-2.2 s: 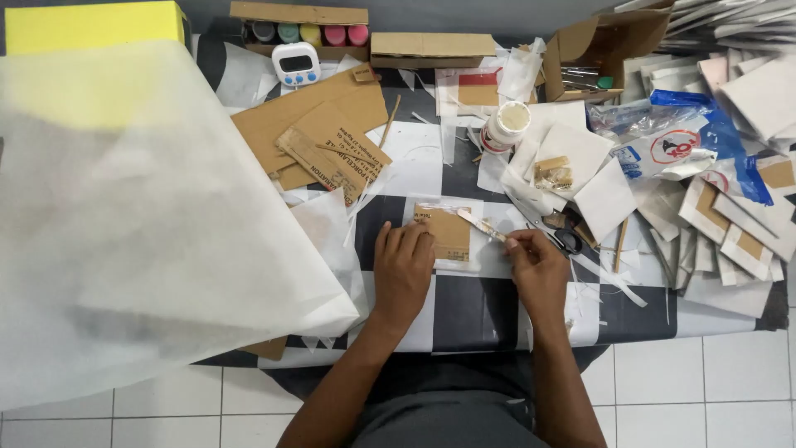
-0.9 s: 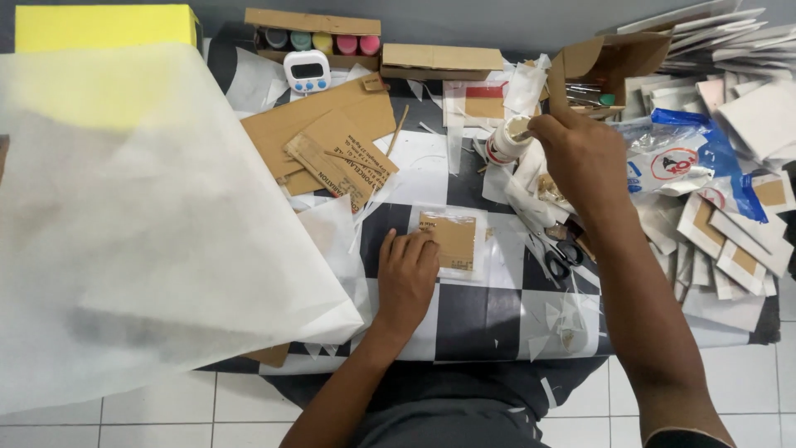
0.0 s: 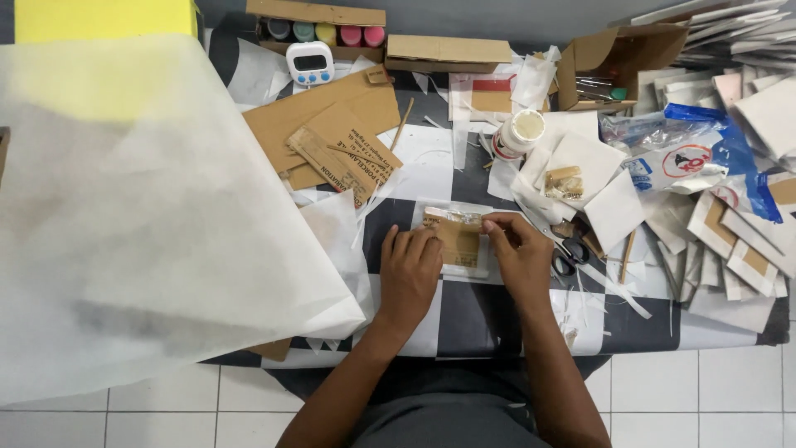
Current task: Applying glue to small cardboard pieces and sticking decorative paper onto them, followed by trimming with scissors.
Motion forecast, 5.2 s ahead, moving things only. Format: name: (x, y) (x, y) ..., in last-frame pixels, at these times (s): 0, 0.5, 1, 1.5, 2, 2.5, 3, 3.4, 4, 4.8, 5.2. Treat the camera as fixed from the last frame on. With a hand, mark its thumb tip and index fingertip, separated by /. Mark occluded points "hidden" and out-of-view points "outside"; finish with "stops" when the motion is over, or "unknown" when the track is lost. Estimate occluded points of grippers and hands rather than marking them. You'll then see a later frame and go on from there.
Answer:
thin glue spatula: (478, 220) (475, 222) (475, 221) (476, 222) (496, 223) (499, 234) (501, 233) (496, 232) (493, 229) (546, 132) (544, 126)
right hand: (486, 222)/(485, 219) (494, 226)/(491, 222) (501, 228)/(497, 225) (500, 229)/(498, 225) (525, 236)/(522, 231) (525, 249)/(518, 249) (528, 246)/(522, 249) (525, 243)/(518, 245) (517, 239)/(509, 241) (571, 134)/(562, 129) (474, 224)/(470, 200)

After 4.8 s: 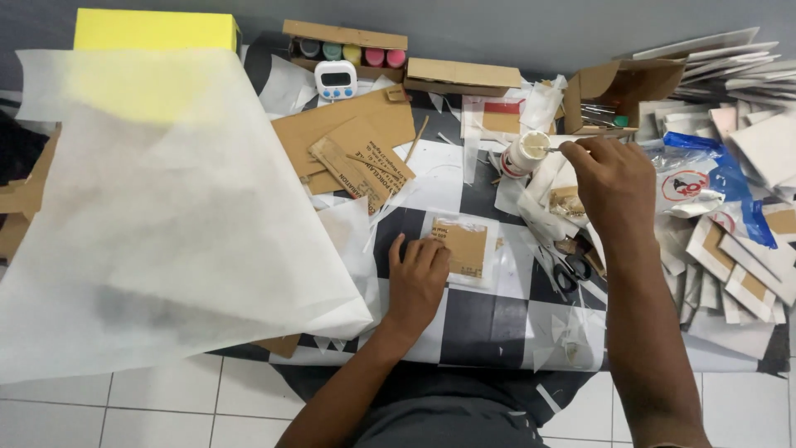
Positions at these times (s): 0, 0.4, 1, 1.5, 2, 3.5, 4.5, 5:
left hand: (442, 253)/(447, 254) (447, 258)/(449, 255) (446, 246)/(451, 234) (447, 232)/(455, 214) (447, 234)/(452, 224) (446, 241)/(459, 230) (444, 240)/(455, 229) (439, 236)/(444, 217)
right hand: (575, 154)/(566, 148) (481, 235)/(478, 212) (475, 252)/(469, 216) (478, 253)/(475, 225) (473, 252)/(470, 226) (474, 250)/(479, 232) (472, 250)/(482, 233) (470, 251)/(485, 234)

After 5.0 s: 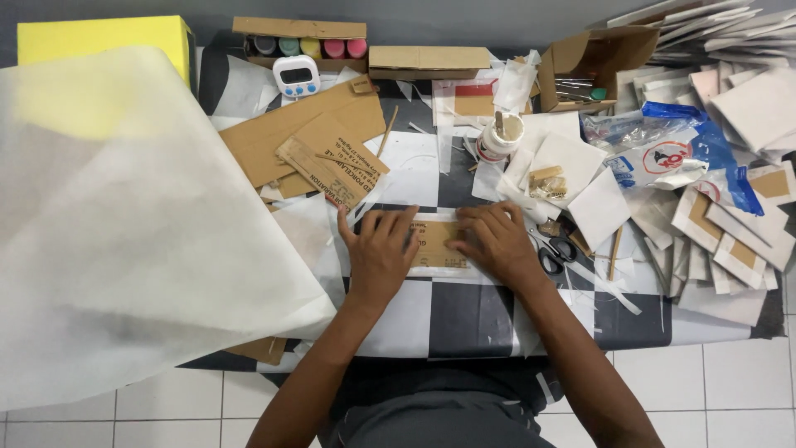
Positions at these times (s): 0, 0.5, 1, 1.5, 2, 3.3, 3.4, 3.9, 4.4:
small cardboard square wrapped in white paper: (438, 244) (441, 246) (441, 244) (437, 244) (441, 244) (453, 249) (454, 250) (464, 265) (465, 268)
left hand: (413, 230)/(415, 211) (413, 238)/(423, 220) (416, 240)/(430, 220) (415, 241)/(426, 222) (415, 241)/(425, 222) (430, 249)/(429, 224) (431, 249)/(430, 224) (453, 259)/(448, 250) (435, 246)/(438, 225)
right hand: (445, 243)/(460, 224) (447, 244)/(454, 234) (446, 248)/(449, 238) (451, 242)/(450, 231) (456, 242)/(465, 225) (457, 240)/(475, 214) (457, 240)/(476, 212) (468, 246)/(476, 228) (457, 237)/(456, 236)

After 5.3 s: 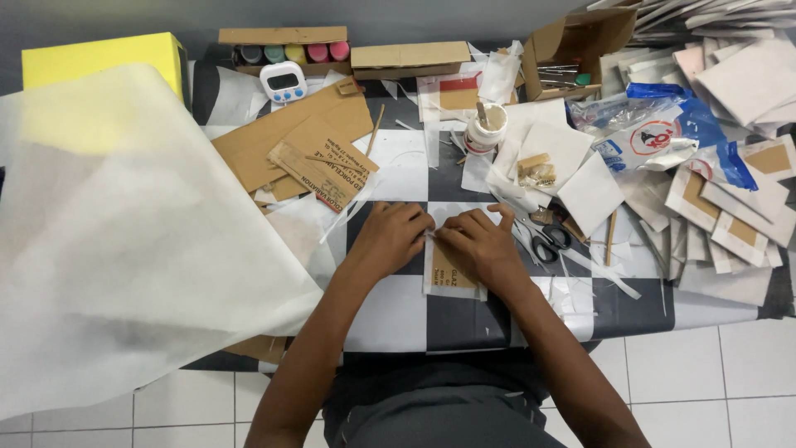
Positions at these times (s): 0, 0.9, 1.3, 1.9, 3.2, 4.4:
black-handled scissors: (541, 235) (541, 235) (538, 236) (539, 251) (467, 255) (463, 256)
left hand: (424, 236)/(430, 226) (427, 231)/(428, 228) (425, 236)/(424, 233) (422, 237)/(421, 236) stops
right hand: (444, 236)/(437, 233) (450, 240)/(438, 236) (529, 235)/(539, 229) (540, 273)/(547, 248) (482, 277)/(471, 250) (480, 274)/(460, 251)

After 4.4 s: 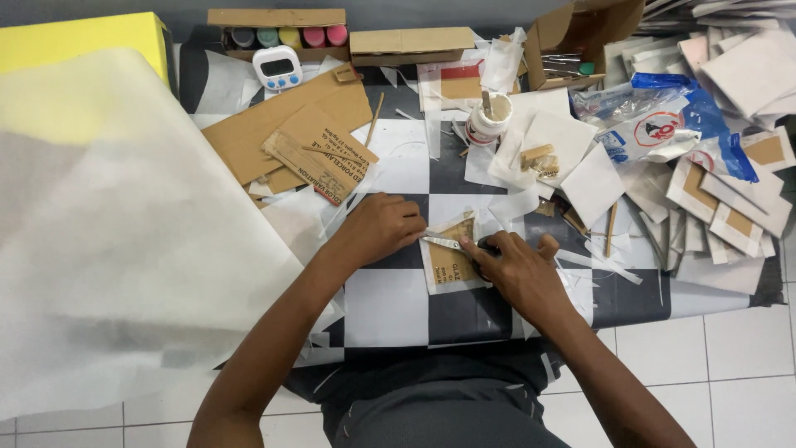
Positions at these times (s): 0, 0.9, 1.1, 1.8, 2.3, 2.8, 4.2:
black-handled scissors: (466, 248) (458, 249) (456, 247) (504, 228) (503, 224) (499, 220) (479, 205)
small triangular white paper scrap: hidden (419, 220) (403, 217) (387, 210) (387, 204) (412, 201) (412, 201)
left hand: (421, 233)/(419, 229) (413, 213)/(407, 218) (395, 211)/(394, 216) (387, 213)/(391, 208) (388, 210)/(391, 202) (400, 213)/(391, 201) (434, 230)/(426, 216)
right hand: (484, 266)/(464, 243) (487, 265)/(463, 246) (489, 264)/(463, 243) (517, 252)/(518, 227) (515, 248)/(521, 225) (511, 240)/(516, 225) (460, 240)/(463, 216)

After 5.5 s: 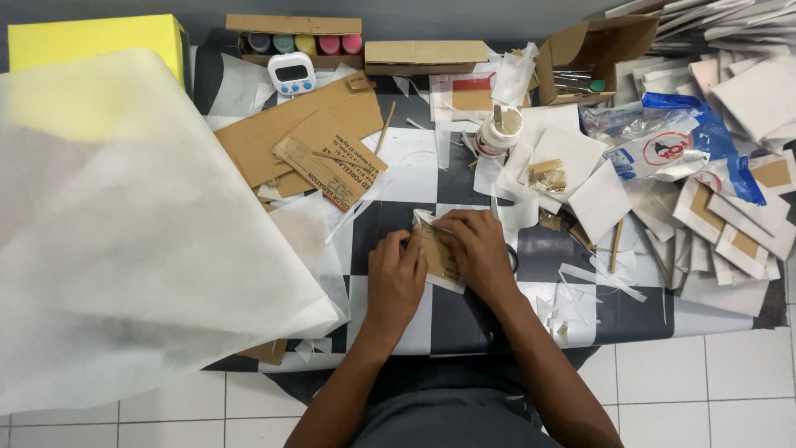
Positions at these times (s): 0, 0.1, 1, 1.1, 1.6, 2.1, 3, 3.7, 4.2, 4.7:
small cardboard square wrapped in white paper: (444, 250) (441, 250) (441, 249) (441, 248) (439, 244) (439, 244) (439, 246) (445, 245) (443, 219) (447, 218)
left hand: (420, 250)/(421, 228) (412, 248)/(419, 227) (434, 253)/(422, 232) (422, 247)/(421, 232) (412, 252)/(421, 239) (415, 260)/(424, 247) (416, 262)/(425, 254) (408, 224)/(415, 218) (401, 236)/(402, 230) (406, 231)/(403, 229)
right hand: (443, 233)/(434, 222) (442, 231)/(433, 221) (442, 230)/(438, 216) (442, 231)/(434, 217) (444, 227)/(431, 217) (442, 231)/(432, 219) (425, 233)/(436, 218) (428, 228)/(433, 215) (415, 235)/(419, 232) (419, 236)/(423, 230)

